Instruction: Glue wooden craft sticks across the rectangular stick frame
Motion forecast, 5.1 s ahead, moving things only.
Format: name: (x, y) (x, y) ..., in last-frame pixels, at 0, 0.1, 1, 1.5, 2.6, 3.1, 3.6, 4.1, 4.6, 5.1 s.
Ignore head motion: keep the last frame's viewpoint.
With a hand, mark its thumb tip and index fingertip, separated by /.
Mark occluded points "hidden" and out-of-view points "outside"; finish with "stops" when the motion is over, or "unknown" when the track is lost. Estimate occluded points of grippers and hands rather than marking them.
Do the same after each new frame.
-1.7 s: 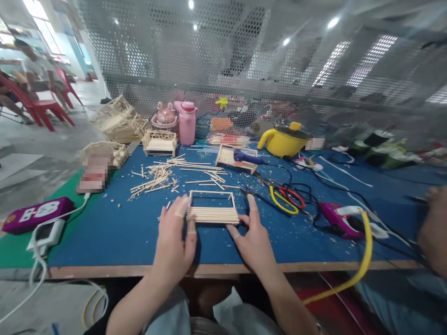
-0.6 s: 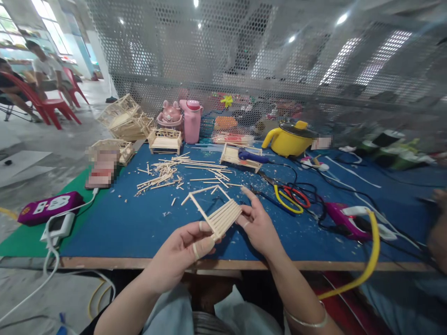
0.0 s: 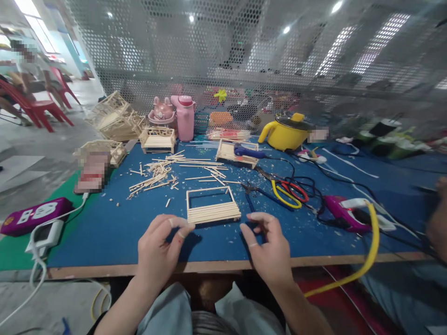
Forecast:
left hand: (188, 224)/(187, 227) (201, 231)/(204, 231) (214, 226)/(218, 212) (175, 218)/(174, 220) (194, 204)/(187, 190) (190, 207)/(178, 190) (188, 214)/(178, 195) (190, 211)/(178, 191) (219, 222)/(229, 210) (168, 220)/(166, 208)
right hand: (245, 224)/(248, 215) (253, 222)/(249, 222) (254, 216)/(255, 209) (243, 219)/(265, 239) (239, 194)/(236, 187) (247, 194)/(241, 187) (245, 197)/(239, 192) (247, 209)/(246, 196) (256, 197)/(253, 190) (210, 170)/(210, 165)

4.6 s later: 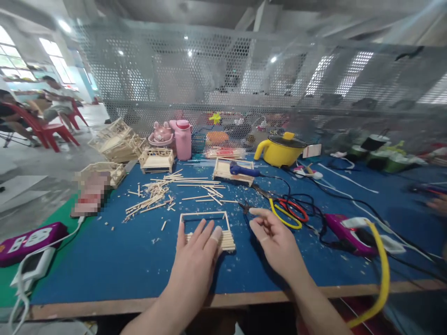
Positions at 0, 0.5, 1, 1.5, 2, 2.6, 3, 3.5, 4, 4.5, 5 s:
rectangular stick frame, half covered with slats: (207, 231) (207, 231) (207, 231) (207, 231) (204, 235) (204, 234) (206, 237) (200, 239) (194, 236) (203, 231) (203, 232)
short wooden stick: (214, 196) (213, 196) (192, 166) (201, 209) (197, 231) (201, 234) (201, 234) (195, 233) (204, 224) (209, 185) hidden
left hand: (214, 247)/(224, 233) (161, 246)/(160, 233) (167, 248)/(172, 236) (164, 241)/(164, 225) (175, 232)/(182, 226) (181, 231)/(181, 227) (180, 227)/(172, 212) (174, 229)/(170, 219) (170, 225)/(168, 218) (174, 224)/(173, 215) (187, 241)/(179, 217)
right hand: (250, 219)/(247, 211) (206, 190)/(206, 185) (189, 176)/(190, 176) (216, 215)/(211, 212) (215, 228)/(206, 234) (233, 209)/(223, 204) (224, 196)/(219, 191) (226, 224)/(222, 225) (224, 220)/(224, 226) (212, 185)/(210, 184) (199, 190)/(199, 185)

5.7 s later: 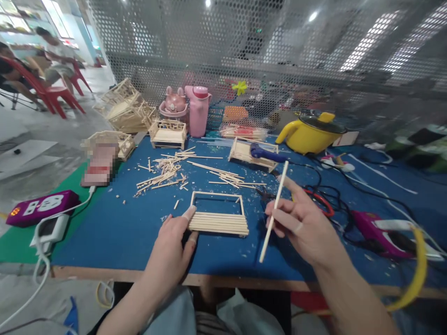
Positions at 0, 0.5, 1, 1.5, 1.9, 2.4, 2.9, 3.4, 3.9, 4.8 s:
rectangular stick frame, half covered with slats: (218, 215) (218, 215) (218, 215) (218, 215) (218, 215) (218, 215) (217, 212) (218, 213) (222, 213) (265, 243)
long wooden stick: (274, 211) (264, 230) (259, 239) (279, 221) (267, 234) (232, 203) (220, 212) (219, 214) (222, 215) (228, 220)
left hand: (192, 233)/(195, 208) (211, 244)/(217, 243) (201, 251)/(203, 256) (221, 242)/(229, 254) (207, 247)/(213, 244) (199, 227)/(182, 197) (201, 227)/(190, 205) (200, 227)/(191, 207) (202, 228)/(190, 208) (254, 224)/(250, 224)
right hand: (268, 206)/(275, 178) (256, 229)/(264, 226) (268, 239)/(252, 232) (273, 224)/(261, 224) (291, 228)/(277, 228) (261, 214)/(253, 212) (251, 215)/(245, 216) (250, 217)/(244, 219) (249, 218)/(247, 223) (261, 224)/(254, 225)

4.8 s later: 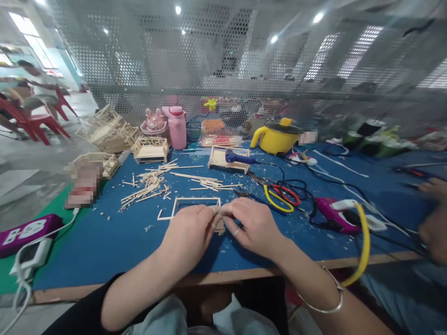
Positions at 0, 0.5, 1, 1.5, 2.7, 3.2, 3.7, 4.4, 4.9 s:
long wooden stick: (199, 216) (207, 198) (229, 186) (237, 189) (231, 184) (235, 186) (235, 191) (238, 192) (233, 188)
blue-handled cutting pliers: (244, 196) (249, 199) (272, 191) (283, 189) (245, 199) (248, 200) (248, 202) (249, 204) (246, 201)
left hand: (219, 216)/(220, 218) (207, 199)/(207, 206) (227, 186)/(223, 198) (239, 190)/(241, 201) (230, 184)/(232, 196) (232, 203)/(229, 205) (237, 197)/(228, 207) (239, 195)/(227, 209) (234, 190)/(224, 206)
right hand: (225, 215)/(221, 217) (244, 210)/(256, 209) (277, 191)/(260, 196) (260, 216)/(252, 168) (250, 215)/(233, 189) (254, 219)/(236, 193) (255, 219)/(236, 192) (255, 222)/(237, 193) (250, 213)/(236, 192)

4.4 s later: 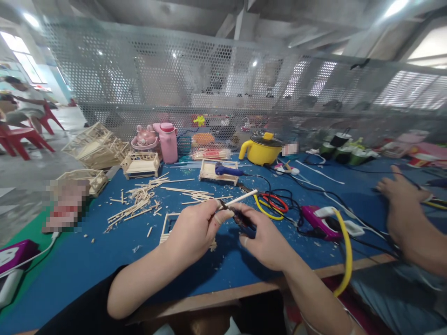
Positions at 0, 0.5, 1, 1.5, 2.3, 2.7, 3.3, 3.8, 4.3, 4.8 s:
long wooden stick: (226, 206) (221, 202) (193, 213) (181, 240) (187, 228) stops
left hand: (226, 209)/(216, 224) (222, 204)/(213, 220) (199, 220)/(212, 215) (195, 250)/(214, 229) (168, 244)/(165, 226) (168, 247)/(164, 229) (168, 245)/(163, 228) (165, 246)/(158, 227) (192, 244)/(197, 227) (195, 242)/(197, 226)
right hand: (244, 234)/(225, 206) (239, 226)/(225, 205) (237, 219)/(243, 202) (214, 245)/(208, 247) (210, 224)/(204, 231) (214, 227)/(202, 218) (208, 239)/(204, 225) (208, 241)/(204, 226) (217, 234)/(215, 213) (229, 225)/(225, 222)

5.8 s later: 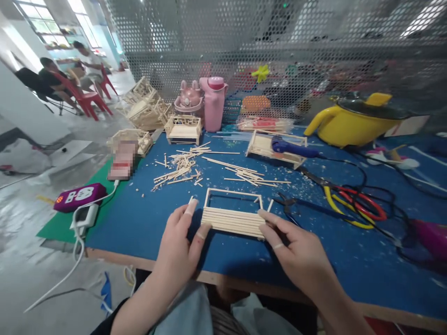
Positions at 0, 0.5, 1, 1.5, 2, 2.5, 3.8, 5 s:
long wooden stick: (233, 211) (234, 212) (235, 213) (235, 213) (239, 215) (246, 204) (202, 238) (207, 237)
blue hot glue gun: (291, 148) (291, 148) (291, 148) (291, 148) (288, 148) (305, 131) (318, 209) (236, 190)
left hand: (204, 225)/(196, 201) (210, 221)/(208, 207) (210, 224)/(214, 196) (243, 225)/(241, 208) (240, 216)/(242, 217) (232, 207)/(240, 204) (199, 236)/(204, 239) (200, 233)/(204, 238)
right hand: (265, 225)/(257, 213) (265, 224)/(258, 213) (266, 225)/(257, 213) (336, 200)/(322, 180) (287, 154)/(287, 149) (309, 147)/(300, 142) (330, 225)/(301, 207) (243, 194)/(248, 208)

